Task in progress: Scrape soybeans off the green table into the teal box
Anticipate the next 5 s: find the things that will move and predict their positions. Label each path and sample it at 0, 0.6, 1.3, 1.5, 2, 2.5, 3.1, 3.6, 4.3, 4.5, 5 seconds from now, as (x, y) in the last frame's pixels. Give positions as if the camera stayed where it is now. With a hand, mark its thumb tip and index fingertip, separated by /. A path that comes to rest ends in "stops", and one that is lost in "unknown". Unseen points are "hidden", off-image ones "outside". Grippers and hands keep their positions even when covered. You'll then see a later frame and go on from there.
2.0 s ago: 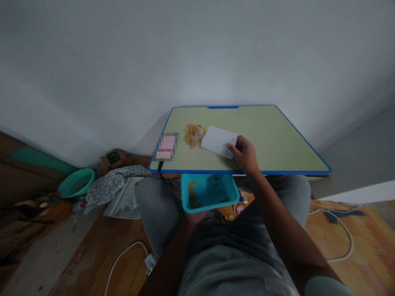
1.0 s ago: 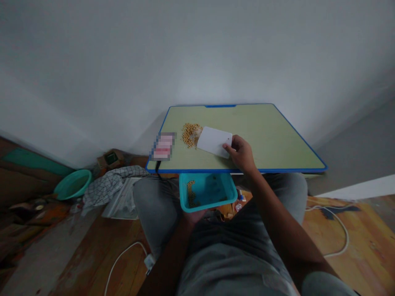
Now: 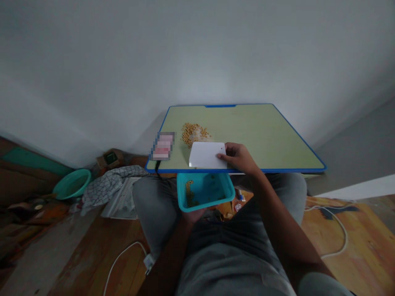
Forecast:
white plastic scraper card: (207, 155) (218, 136) (221, 140) (220, 140) (220, 141) (219, 142) stops
right hand: (217, 156)/(222, 156) (227, 144)/(228, 142) (230, 145)/(232, 144) (229, 146)/(231, 145) (228, 146)/(230, 146) stops

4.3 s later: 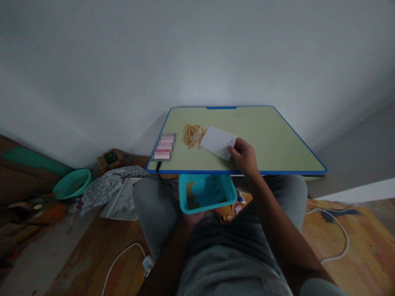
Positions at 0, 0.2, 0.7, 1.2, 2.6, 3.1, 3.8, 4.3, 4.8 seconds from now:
white plastic scraper card: (218, 142) (218, 143) (217, 143) (216, 143) (214, 144) (214, 145) (212, 146) (210, 148) (208, 150)
right hand: (228, 148)/(229, 149) (228, 148)/(229, 149) (227, 148)/(229, 149) (226, 149)/(227, 149) (225, 149)/(227, 150) (225, 150)/(225, 150) (224, 151)/(225, 151) (222, 152)/(222, 152) (221, 154)/(220, 153)

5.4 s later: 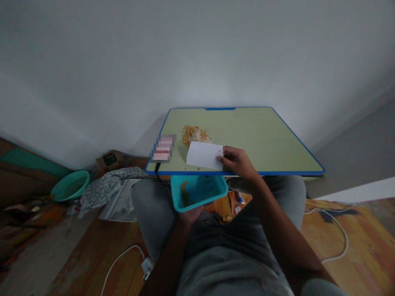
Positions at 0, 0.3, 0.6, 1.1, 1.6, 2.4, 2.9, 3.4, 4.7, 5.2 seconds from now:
white plastic scraper card: (205, 155) (203, 160) (203, 160) (205, 157) (212, 147) stops
teal rectangular plastic box: (199, 190) (198, 190) (198, 190) (200, 192) (207, 191) (200, 188) (202, 190) (204, 189) (207, 191) (214, 196)
left hand: (180, 188)/(198, 180) (180, 187)/(197, 179) (181, 187)/(198, 179) (182, 189)/(198, 181) (184, 189)/(200, 181) (182, 188)/(199, 181) (182, 190)/(201, 183) (183, 189)/(200, 181) (185, 189)/(203, 185) (193, 190)/(206, 186)
right hand: (216, 159)/(216, 158) (216, 161)/(217, 162) (216, 161)/(216, 162) (217, 158)/(218, 159) (223, 150)/(226, 152) stops

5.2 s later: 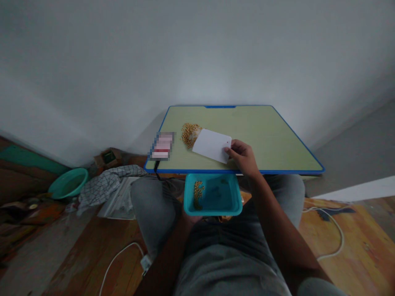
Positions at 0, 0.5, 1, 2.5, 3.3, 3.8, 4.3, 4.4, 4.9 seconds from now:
white plastic scraper card: (212, 146) (212, 146) (214, 144) (217, 142) (218, 142) (215, 146) (210, 152) (210, 152) (207, 156)
teal rectangular plastic box: (213, 194) (210, 192) (208, 189) (205, 188) (204, 189) (207, 189) stops
right hand: (223, 149)/(228, 152) (223, 149)/(228, 151) (225, 147)/(229, 151) (226, 148)/(228, 149) (228, 148)/(229, 148) (227, 153)/(231, 152) (223, 157)/(226, 155) (223, 157)/(226, 155) (220, 158)/(222, 158)

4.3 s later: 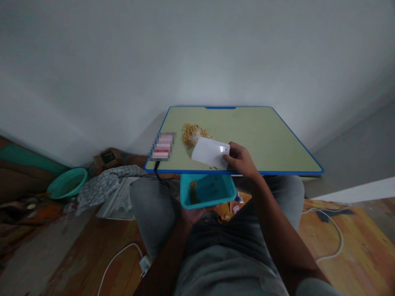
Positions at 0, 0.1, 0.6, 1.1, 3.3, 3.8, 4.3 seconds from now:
white plastic scraper card: (210, 153) (210, 153) (207, 156) (208, 157) (225, 125) (211, 128) (206, 133)
right hand: (223, 158)/(227, 156) (223, 158)/(226, 156) (220, 159)/(222, 158) (220, 157)/(224, 158) (231, 130)/(234, 129) (223, 129)/(227, 130) (216, 133)/(219, 137)

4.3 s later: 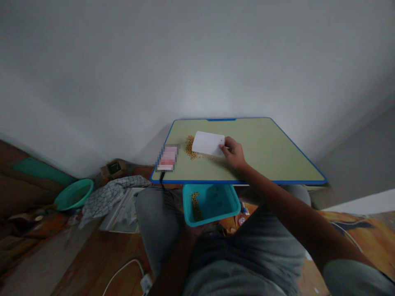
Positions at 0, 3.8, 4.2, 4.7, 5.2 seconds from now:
white plastic scraper card: (209, 144) (205, 148) (206, 148) (206, 149) (217, 143)
right hand: (218, 144)/(221, 147) (214, 147)/(219, 149) (214, 146)/(219, 150) (215, 146)/(219, 149) (228, 146)/(229, 148)

